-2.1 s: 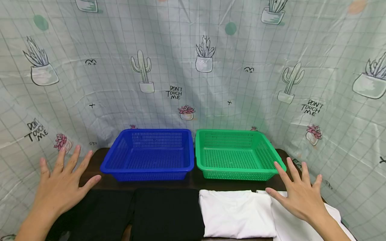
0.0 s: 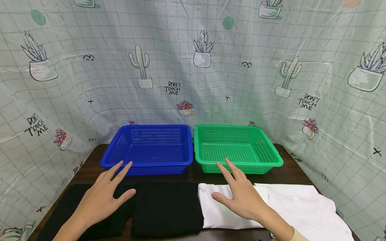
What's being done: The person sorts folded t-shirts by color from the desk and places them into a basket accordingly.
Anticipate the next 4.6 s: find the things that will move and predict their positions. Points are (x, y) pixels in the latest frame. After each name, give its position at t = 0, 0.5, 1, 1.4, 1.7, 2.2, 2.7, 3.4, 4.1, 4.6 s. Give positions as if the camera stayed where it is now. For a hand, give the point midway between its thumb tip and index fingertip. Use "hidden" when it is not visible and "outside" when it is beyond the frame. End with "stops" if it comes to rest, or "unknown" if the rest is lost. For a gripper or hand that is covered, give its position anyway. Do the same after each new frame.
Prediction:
folded black t-shirt: (166, 209) (166, 209) (166, 209) (166, 209) (166, 208) (165, 207) (166, 205) (156, 165) (151, 139) (149, 144)
left hand: (137, 174) (142, 182) (145, 192) (149, 197) (150, 196) (152, 197) (153, 194) (142, 152) (140, 132) (140, 138)
right hand: (215, 176) (202, 180) (198, 190) (195, 194) (191, 196) (188, 195) (189, 193) (184, 154) (173, 133) (169, 138)

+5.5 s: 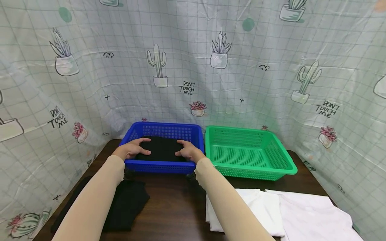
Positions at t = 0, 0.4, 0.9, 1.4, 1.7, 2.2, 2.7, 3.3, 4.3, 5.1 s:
folded black t-shirt: (118, 206) (118, 206) (118, 206) (118, 206) (118, 206) (118, 206) (118, 206) (104, 205) (107, 205) (138, 185)
left hand: (153, 144) (153, 147) (153, 147) (153, 147) (149, 143) (125, 138) (98, 171) (91, 190) (98, 190) (112, 166)
right hand: (178, 147) (177, 149) (178, 149) (177, 148) (175, 144) (165, 147) (154, 178) (141, 194) (135, 192) (156, 169)

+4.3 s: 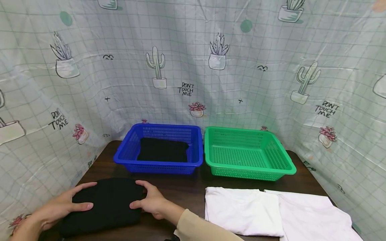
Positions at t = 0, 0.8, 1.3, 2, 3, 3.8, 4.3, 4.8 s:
folded black t-shirt: (104, 206) (125, 184) (152, 147) (161, 142) (161, 148) stops
left hand: (99, 190) (112, 166) (137, 134) (152, 132) (152, 141) (152, 144) (151, 144) (156, 136)
right hand: (135, 193) (155, 170) (175, 138) (182, 137) (176, 144) (176, 147) (176, 146) (190, 142)

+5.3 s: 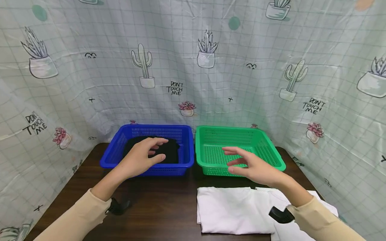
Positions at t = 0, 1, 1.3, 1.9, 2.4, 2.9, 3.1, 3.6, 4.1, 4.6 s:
folded white t-shirt: (235, 210) (236, 213) (231, 212) (226, 209) (222, 207) (223, 206) (227, 201) (242, 167) (242, 146) (238, 149)
left hand: (168, 148) (204, 198) (204, 198) (202, 197) (203, 197) (205, 196) (208, 190) (219, 156) (223, 139) (222, 141)
right hand: (225, 158) (258, 199) (252, 201) (247, 201) (240, 196) (242, 195) (248, 191) (265, 160) (260, 142) (254, 144)

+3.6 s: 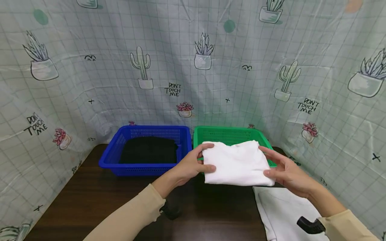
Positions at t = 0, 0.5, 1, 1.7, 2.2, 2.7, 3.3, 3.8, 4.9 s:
folded white t-shirt: (236, 164) (237, 145) (235, 148) (232, 154) stops
left hand: (216, 155) (220, 139) (219, 141) (218, 148) (218, 151) (217, 153) (218, 153) (223, 145) (256, 192)
right hand: (260, 158) (256, 142) (250, 144) (245, 151) (242, 154) (241, 156) (241, 156) (249, 149) (312, 195)

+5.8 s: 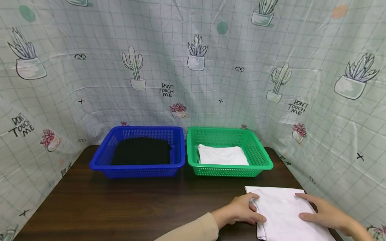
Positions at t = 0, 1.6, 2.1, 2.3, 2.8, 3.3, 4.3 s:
folded pinkish-white t-shirt: (286, 214) (271, 210) (270, 199) (263, 187) (242, 151) (231, 147) (225, 152)
left hand: (263, 207) (251, 201) (249, 186) (245, 173) (225, 141) (215, 140) (212, 150)

